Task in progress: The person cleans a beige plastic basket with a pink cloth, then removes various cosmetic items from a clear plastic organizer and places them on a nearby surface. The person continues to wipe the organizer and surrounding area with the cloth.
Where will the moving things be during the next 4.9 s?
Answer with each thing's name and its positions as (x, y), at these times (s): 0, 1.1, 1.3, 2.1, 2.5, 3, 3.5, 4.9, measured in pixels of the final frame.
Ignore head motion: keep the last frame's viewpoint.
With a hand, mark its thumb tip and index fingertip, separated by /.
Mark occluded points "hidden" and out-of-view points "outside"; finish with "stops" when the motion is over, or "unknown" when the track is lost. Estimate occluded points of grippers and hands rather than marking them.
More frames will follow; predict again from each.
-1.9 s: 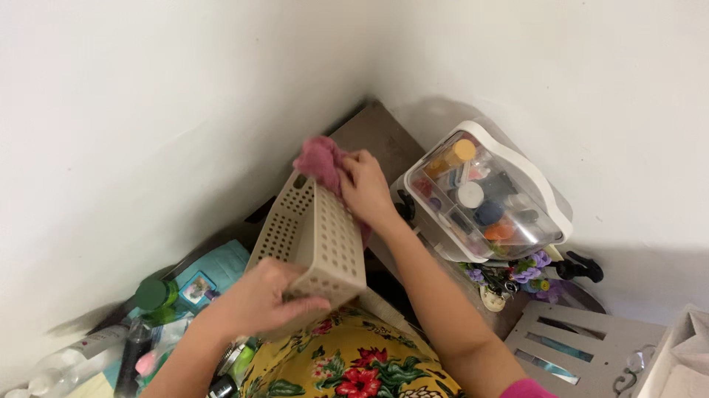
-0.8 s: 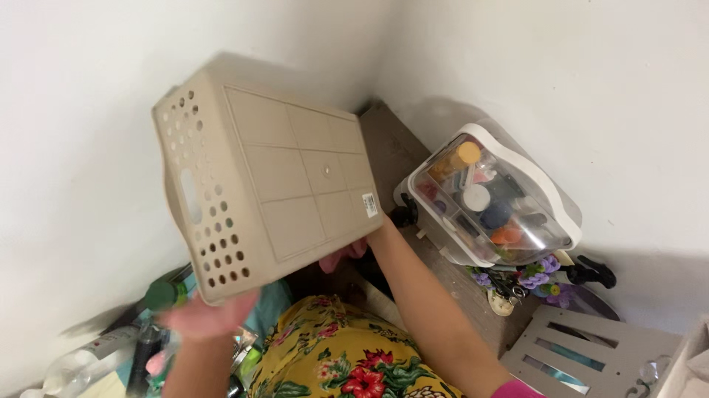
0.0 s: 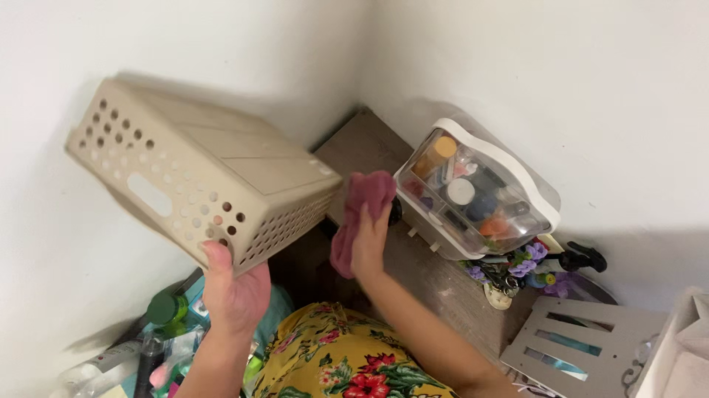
beige perforated plastic basket: (205, 171) (264, 254) (277, 251) (319, 286) (307, 256) (158, 355) outside hidden
pink cloth: (361, 216) (377, 120) (363, 121) (375, 152) (378, 212) (324, 251) (283, 257) (382, 265)
left hand: (207, 244)/(222, 197) (281, 320)/(283, 292) (301, 310)/(294, 281) (323, 307)/(320, 295) (339, 311)/(338, 308) (244, 386)/(240, 384) outside (353, 244)/(340, 207)
right hand: (364, 207)/(376, 189) (384, 121)/(401, 96) (368, 139)/(378, 108) (356, 180)/(360, 160) (354, 240)/(352, 226) (323, 245)/(330, 229) (282, 246)/(295, 226) (394, 266)/(404, 244)

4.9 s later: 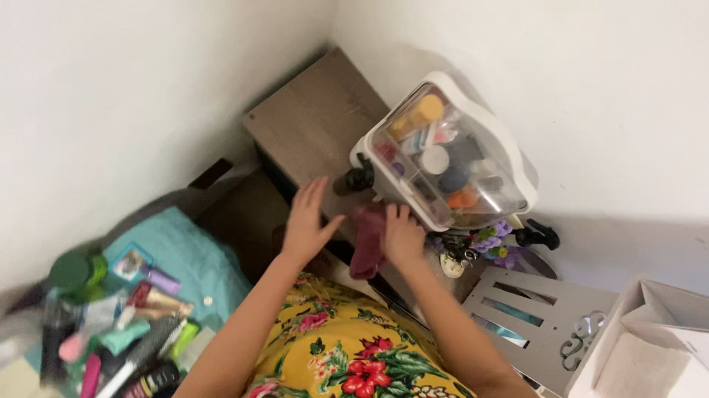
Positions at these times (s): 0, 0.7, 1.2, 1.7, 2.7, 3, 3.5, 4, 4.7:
pink cloth: (370, 235) (388, 220) (409, 259) (434, 264) (479, 245) stops
dark brown spray bottle: (354, 179) (321, 135) (303, 114) (320, 106) stops
clear plastic cosmetics organizer with lid and white handle: (445, 155) (445, 155) (445, 155) (445, 155) (466, 148) (471, 144) (486, 139) (466, 144) (454, 148)
left hand: (339, 218)/(320, 180) (336, 146)/(317, 129) (324, 127)/(301, 104) (316, 152)/(299, 141) (431, 152)/(418, 102) (428, 143)/(410, 99) (413, 179)/(442, 103) (448, 131)/(492, 99) (427, 136)/(484, 107)
right hand: (383, 235)/(391, 211) (388, 236)/(393, 208) (408, 274)/(406, 253) (416, 259)/(426, 242) (504, 203)/(499, 201) (504, 200)/(503, 200) (542, 203)/(536, 194) (451, 198)/(461, 213) (436, 195)/(444, 206)

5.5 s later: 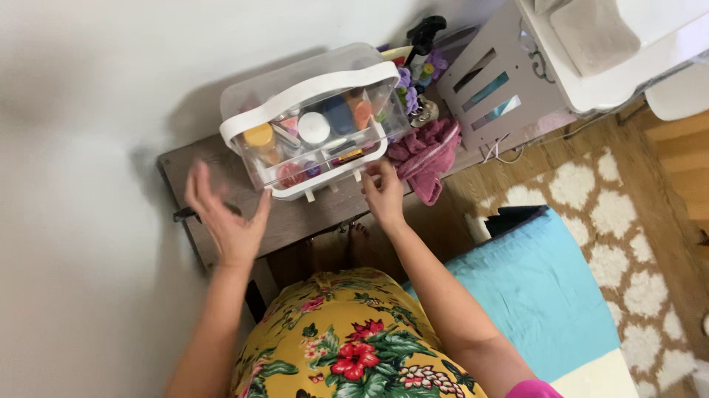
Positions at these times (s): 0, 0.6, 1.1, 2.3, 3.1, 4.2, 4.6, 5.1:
clear plastic cosmetics organizer with lid and white handle: (312, 124) (312, 124) (312, 124) (312, 124) (312, 124) (303, 135) (297, 144) (297, 144)
golden yellow bottle: (260, 138) (257, 138) (296, 188) (528, 319) (533, 317) stops
white tube with blue band: (285, 136) (285, 136) (285, 136) (285, 136) (285, 136) (339, 188) (419, 235) (494, 299)
left hand: (271, 194)/(211, 167) (299, 222)/(285, 209) (305, 221)/(294, 205) (413, 230)/(413, 213) (316, 209)/(307, 193) (330, 206)/(305, 174) (388, 241)/(393, 207) (392, 232)/(397, 204)
right hand: (363, 176)/(367, 164) (254, 159)/(266, 113) (301, 213)/(313, 177) (505, 298)/(508, 289) (386, 212)/(388, 201) (367, 191)/(367, 192) (422, 242)/(419, 226) (511, 303)/(516, 294)

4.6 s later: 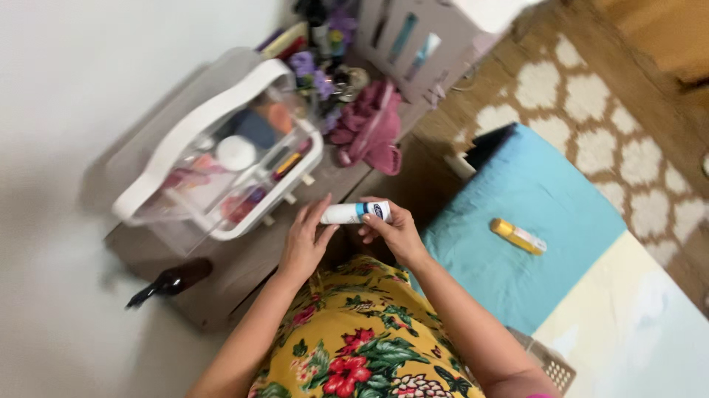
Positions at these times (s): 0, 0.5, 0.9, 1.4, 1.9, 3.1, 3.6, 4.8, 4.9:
clear plastic cosmetics organizer with lid and white handle: (211, 153) (211, 153) (211, 153) (211, 153) (237, 142) (241, 177) stops
white tube with blue band: (356, 212) (457, 248) (508, 266) (484, 262) stops
small pink cosmetic tubes: (195, 172) (195, 172) (195, 172) (195, 172) (195, 172) (250, 156) (280, 183) (499, 265) (497, 264)
left hand: (335, 227)/(326, 193) (335, 217)/(331, 188) (335, 230)/(333, 200) (259, 211)/(240, 191) (267, 212)/(214, 196) (255, 177)/(196, 164) (282, 213)/(241, 184) (376, 247)/(382, 220) (381, 249)/(387, 222)
right hand: (367, 216)/(361, 202) (489, 239)/(492, 229) (491, 249)/(489, 250) (465, 244)/(472, 224) (267, 194)/(260, 178) (246, 161)/(243, 150) (283, 156)/(268, 165) (510, 261)/(508, 261) (514, 258)/(510, 259)

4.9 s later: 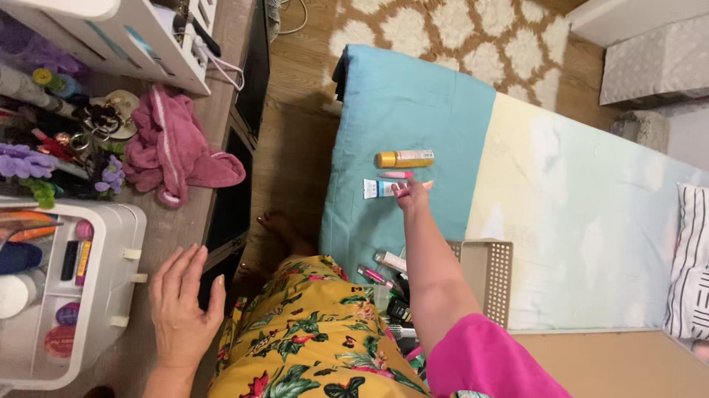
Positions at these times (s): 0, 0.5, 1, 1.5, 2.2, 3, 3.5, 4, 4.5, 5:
clear plastic cosmetics organizer with lid and white handle: (64, 290) (64, 290) (64, 290) outside outside stops
white pump bottle with clear cap: hidden hidden hidden hidden outside outside outside outside (188, 300) (195, 293)
maroon tube with orange cap: hidden outside outside hidden hidden hidden outside (124, 258) (412, 176) (413, 180)
left hand: (218, 277)/(201, 249) (183, 293)/(156, 270) (65, 350)/(7, 348) (62, 336)/outside (41, 324)/outside (71, 382)/(10, 396) (84, 377)/(12, 393) (138, 347)/(78, 364) (222, 289)/(193, 269) (223, 284)/(200, 261)
right hand: (409, 170)/(408, 171) (355, 171)/(366, 164) (81, 290)/(67, 282) outside outside outside outside (165, 239)/(168, 232) (406, 175)/(410, 175) (401, 188)/(411, 175)

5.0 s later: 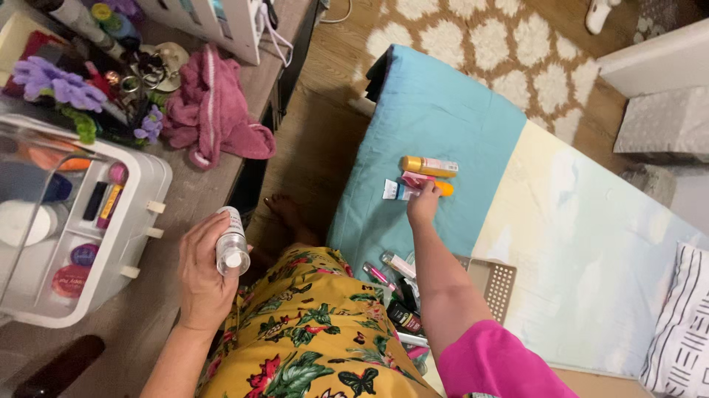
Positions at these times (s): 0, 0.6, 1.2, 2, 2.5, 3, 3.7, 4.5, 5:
white pump bottle with clear cap: (230, 240) (219, 245) (304, 200) (401, 206) (407, 221) stops
jar with round white lid: (27, 222) (27, 222) (27, 222) (27, 222) (20, 221) (29, 222) (75, 240) (201, 186) (342, 153)
small white bottle: hidden outside outside outside outside hidden hidden outside (9, 297)
left hand: (242, 248)/(225, 220) (234, 247)/(213, 219) (145, 245)/(75, 231) (55, 230)/(27, 243) (69, 214)/outside (72, 212)/(4, 233) (112, 245)/(30, 248) (17, 238)/outside (52, 283)/(13, 288)
right hand: (414, 191)/(426, 180) (245, 260)/(231, 217) (308, 205)/(311, 187) (412, 201)/(415, 192) (350, 205)/(359, 180) (129, 234)/(118, 219) (79, 234)/(86, 210) (210, 175)/(203, 175) (349, 151)/(346, 153)

